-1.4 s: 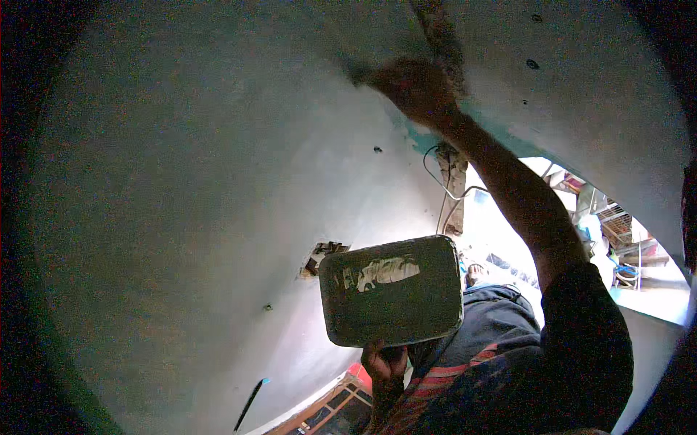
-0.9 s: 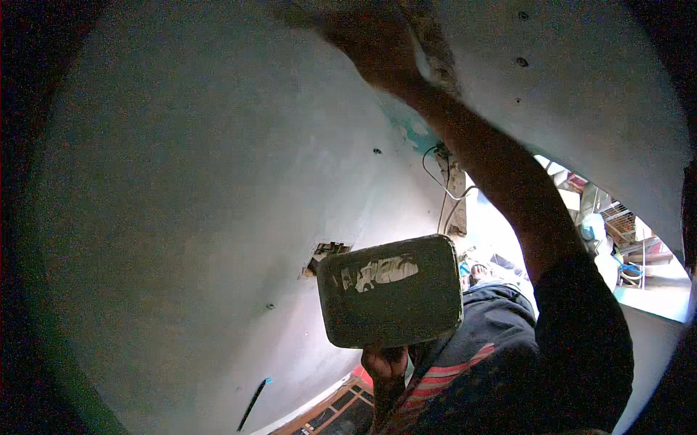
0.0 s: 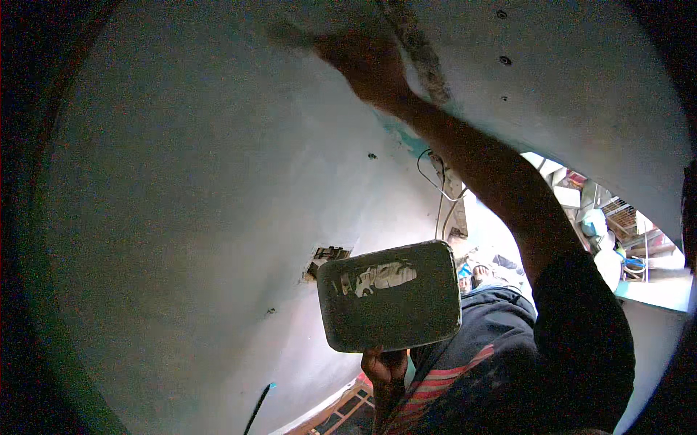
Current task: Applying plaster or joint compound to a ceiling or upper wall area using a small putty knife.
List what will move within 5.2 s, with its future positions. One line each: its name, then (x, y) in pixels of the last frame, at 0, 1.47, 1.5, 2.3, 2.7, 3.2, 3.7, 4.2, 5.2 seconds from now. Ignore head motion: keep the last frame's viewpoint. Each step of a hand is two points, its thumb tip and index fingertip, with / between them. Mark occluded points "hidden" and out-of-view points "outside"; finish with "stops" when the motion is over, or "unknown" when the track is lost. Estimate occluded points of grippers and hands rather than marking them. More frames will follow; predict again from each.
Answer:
small paintbrush: (305, 40) (194, 4) (169, 6) (251, 64) (266, 34) (252, 63) (338, 93) (201, 66) (193, 70)
left hand: (378, 344)/(376, 319) (373, 334)/(377, 313) (372, 332)/(378, 312) (372, 336)/(374, 315) (372, 338)/(375, 318) (370, 335)/(374, 315) (368, 339)/(371, 319) (370, 336)/(373, 313) (365, 333)/(371, 312)
right hand: (320, 55)/(321, 44) (221, 28)/(236, 21) (192, 6)/outside (255, 50)/(273, 48) (286, 48)/(290, 38) (250, 48)/(265, 41) (352, 109)/(352, 102) (206, 56)/(212, 48) (214, 84)/(213, 68)

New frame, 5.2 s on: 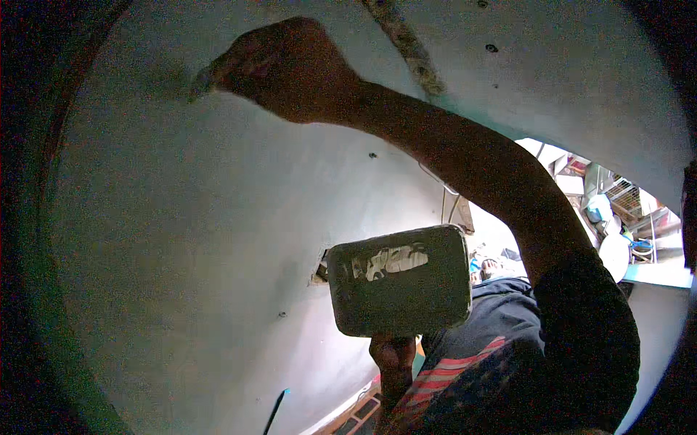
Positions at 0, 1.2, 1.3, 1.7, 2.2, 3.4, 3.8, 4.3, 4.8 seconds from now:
rectangular paint tray: (400, 282) (422, 261) (422, 263) (412, 269) (425, 261) (438, 251) (422, 256) (425, 262) (430, 262)
small paintbrush: (209, 78) (426, 261) (425, 269) (420, 274) (417, 269) (437, 282) (450, 263) (453, 259) (462, 227)
left hand: (377, 326)/(382, 306) (403, 301)/(404, 281) (404, 304)/(404, 283) (410, 311)/(405, 291) (412, 303)/(408, 287) (424, 291)/(411, 274) (421, 295)/(411, 276) (421, 303)/(409, 279) (415, 301)/(416, 280)
right hand: (228, 90)/(226, 77) (438, 268)/(434, 260) (434, 279)/(433, 271) (426, 276)/(431, 271) (421, 266)/(425, 257) (432, 288)/(440, 276) (446, 269)/(449, 263) (458, 240)/(463, 240) (490, 196)/(472, 230)

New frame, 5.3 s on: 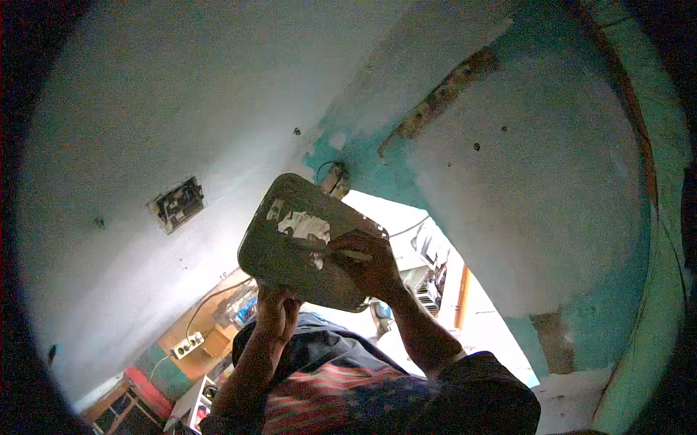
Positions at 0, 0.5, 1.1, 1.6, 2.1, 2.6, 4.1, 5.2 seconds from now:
small paintbrush: (335, 251) (348, 249) (382, 219) (497, 118) outside (583, 68) (549, 84) (508, 64)
left hand: (292, 288)/(279, 259) (285, 293)/(271, 264) (285, 285)/(273, 259) (281, 285)/(271, 259) (281, 292)/(273, 267) (280, 281)/(268, 259) (272, 287)/(270, 268) (270, 282)/(271, 269)
right hand: (332, 255)/(334, 248) (372, 244)/(367, 248) (383, 242)/(379, 234) (507, 155)/(501, 161) outside (581, 66)/(584, 72) (552, 95)/(556, 97) (491, 77)/(496, 75)

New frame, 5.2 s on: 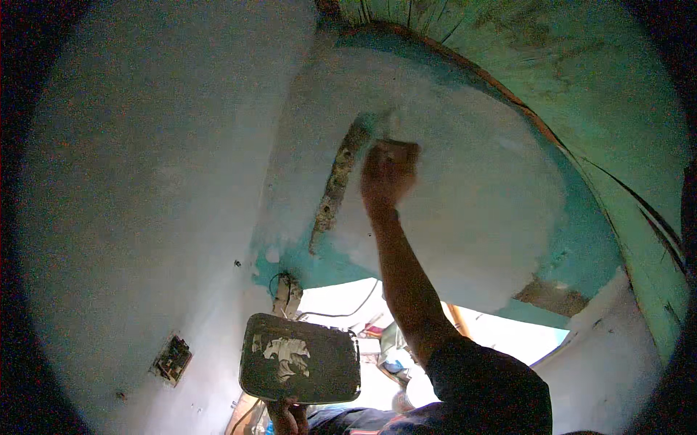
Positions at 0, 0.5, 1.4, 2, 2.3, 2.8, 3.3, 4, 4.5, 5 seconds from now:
small paintbrush: (390, 130) (418, 158) (368, 137) (341, 150) (414, 173) (375, 151) (319, 142) (357, 161) (410, 179) (328, 155)
right hand: (380, 150)/(383, 146) (415, 171)/(418, 169) (371, 149)/(371, 149) (345, 164)/(347, 159) (406, 182)/(411, 186) (379, 169)/(378, 164) (317, 157)/(315, 157) (356, 174)/(353, 171) (397, 188)/(398, 186) (328, 172)/(328, 168)

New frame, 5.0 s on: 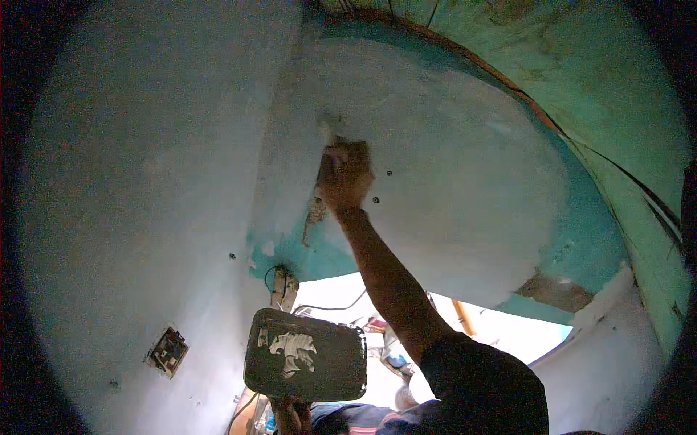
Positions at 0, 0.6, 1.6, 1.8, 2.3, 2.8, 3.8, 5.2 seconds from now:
small paintbrush: (331, 138) (411, 171) (346, 229) (354, 166) (357, 198) (397, 135) (368, 245) (445, 152)
right hand: (331, 156)/(331, 152) (407, 179)/(408, 181) (353, 247)/(347, 242) (368, 173)/(366, 169) (359, 220)/(354, 213) (399, 160)/(398, 158) (370, 267)/(372, 260) (439, 181)/(439, 176)

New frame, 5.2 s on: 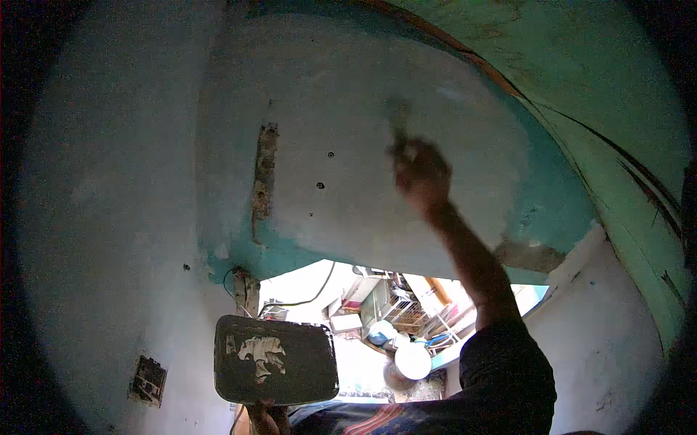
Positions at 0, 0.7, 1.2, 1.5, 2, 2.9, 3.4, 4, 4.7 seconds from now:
small paintbrush: (399, 126) (445, 96) (364, 240) (324, 307) (321, 341) (317, 317) stops
left hand: (256, 396)/(257, 384) (261, 392)/(259, 376) (261, 394)/(256, 382) (256, 394)/(258, 382) (277, 399)/(258, 381) stops
right hand: (395, 158)/(395, 153) (438, 117)/(435, 112) (374, 258)/(369, 253) (335, 305)/(337, 299) (328, 336)/(328, 330) (336, 230)/(333, 227) (315, 7)/outside outside (322, 12)/(326, 4)

